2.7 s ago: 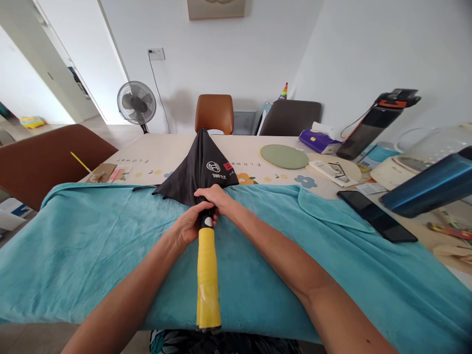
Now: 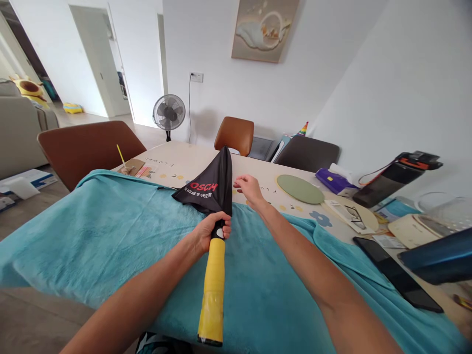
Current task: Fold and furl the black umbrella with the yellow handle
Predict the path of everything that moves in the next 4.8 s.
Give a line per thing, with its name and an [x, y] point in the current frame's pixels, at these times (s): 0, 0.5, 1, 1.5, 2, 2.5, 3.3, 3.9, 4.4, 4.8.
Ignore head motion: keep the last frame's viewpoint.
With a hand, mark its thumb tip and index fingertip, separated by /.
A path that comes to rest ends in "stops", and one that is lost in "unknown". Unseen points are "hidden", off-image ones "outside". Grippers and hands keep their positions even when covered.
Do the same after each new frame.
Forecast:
black umbrella with yellow handle: [218, 193] [218, 192] [219, 190] [224, 190] [224, 192] [224, 191] [216, 195] [206, 189] stops
left hand: [230, 219]/[224, 218] [226, 213]/[223, 212] [222, 210]/[223, 207] [227, 215]/[228, 213] [229, 218]/[229, 218] [228, 218]/[229, 218] [234, 223]/[231, 223] [212, 199]/[211, 201] [210, 199]/[210, 202] [211, 201]/[214, 202]
right hand: [234, 183]/[233, 181] [231, 188]/[227, 194] [228, 189]/[223, 197] [248, 180]/[251, 181] [251, 180]/[255, 178] [260, 176]/[264, 174] [199, 175]/[201, 176] [226, 169]/[227, 169] [220, 187]/[218, 193] unknown

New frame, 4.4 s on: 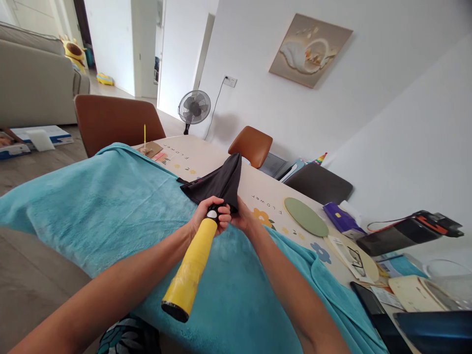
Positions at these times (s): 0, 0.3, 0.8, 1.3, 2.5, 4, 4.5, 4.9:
black umbrella with yellow handle: [221, 189] [222, 187] [230, 198] [234, 199] [233, 201] [227, 195] [229, 192] [231, 194]
left hand: [224, 202]/[223, 204] [224, 203]/[227, 205] [234, 223]/[231, 225] [234, 226]/[230, 229] [242, 229]/[234, 231] [232, 216]/[228, 220] [236, 213]/[237, 221] [240, 222]/[236, 227]

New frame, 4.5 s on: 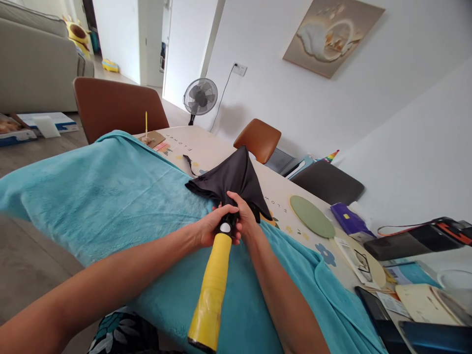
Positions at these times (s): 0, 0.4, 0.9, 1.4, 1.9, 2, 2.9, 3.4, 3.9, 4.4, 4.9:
black umbrella with yellow handle: [232, 187] [234, 189] [231, 194] [232, 193] [235, 193] [236, 194] [231, 190] [234, 195] [233, 194] [235, 195] [236, 197]
left hand: [238, 210]/[239, 219] [242, 220]/[238, 225] [236, 222]/[230, 221] [235, 221]/[230, 222] [237, 225]/[232, 225] [238, 226]/[233, 226] [235, 223]/[233, 223] [235, 224]/[231, 225] [235, 224]/[231, 226] [237, 225]/[231, 226] [247, 228]/[236, 231]
right hand: [228, 192]/[224, 204] [223, 198]/[219, 204] [274, 189]/[269, 199] [256, 207]/[260, 214] [284, 184]/[282, 188] [282, 177]/[281, 181] [214, 177]/[212, 183] [279, 212]/[275, 214] [267, 216]/[272, 229] [286, 210]/[286, 213] [266, 162]/[264, 167]

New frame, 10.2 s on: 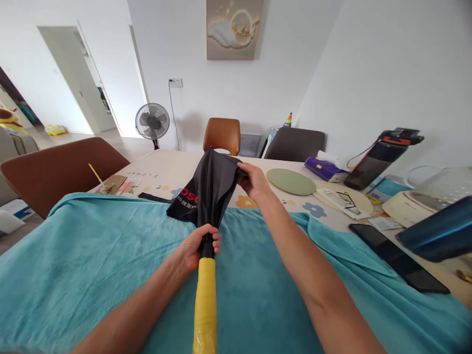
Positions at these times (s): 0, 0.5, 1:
black umbrella with yellow handle: [210, 200] [205, 192] [200, 203]
right hand: [237, 163]/[239, 165] [174, 194]/[176, 195] [201, 182]/[200, 182]

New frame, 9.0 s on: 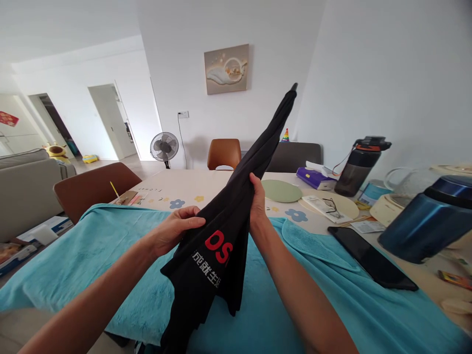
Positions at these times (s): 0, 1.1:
left hand: [206, 219]/[203, 219] [222, 189]/[231, 197]

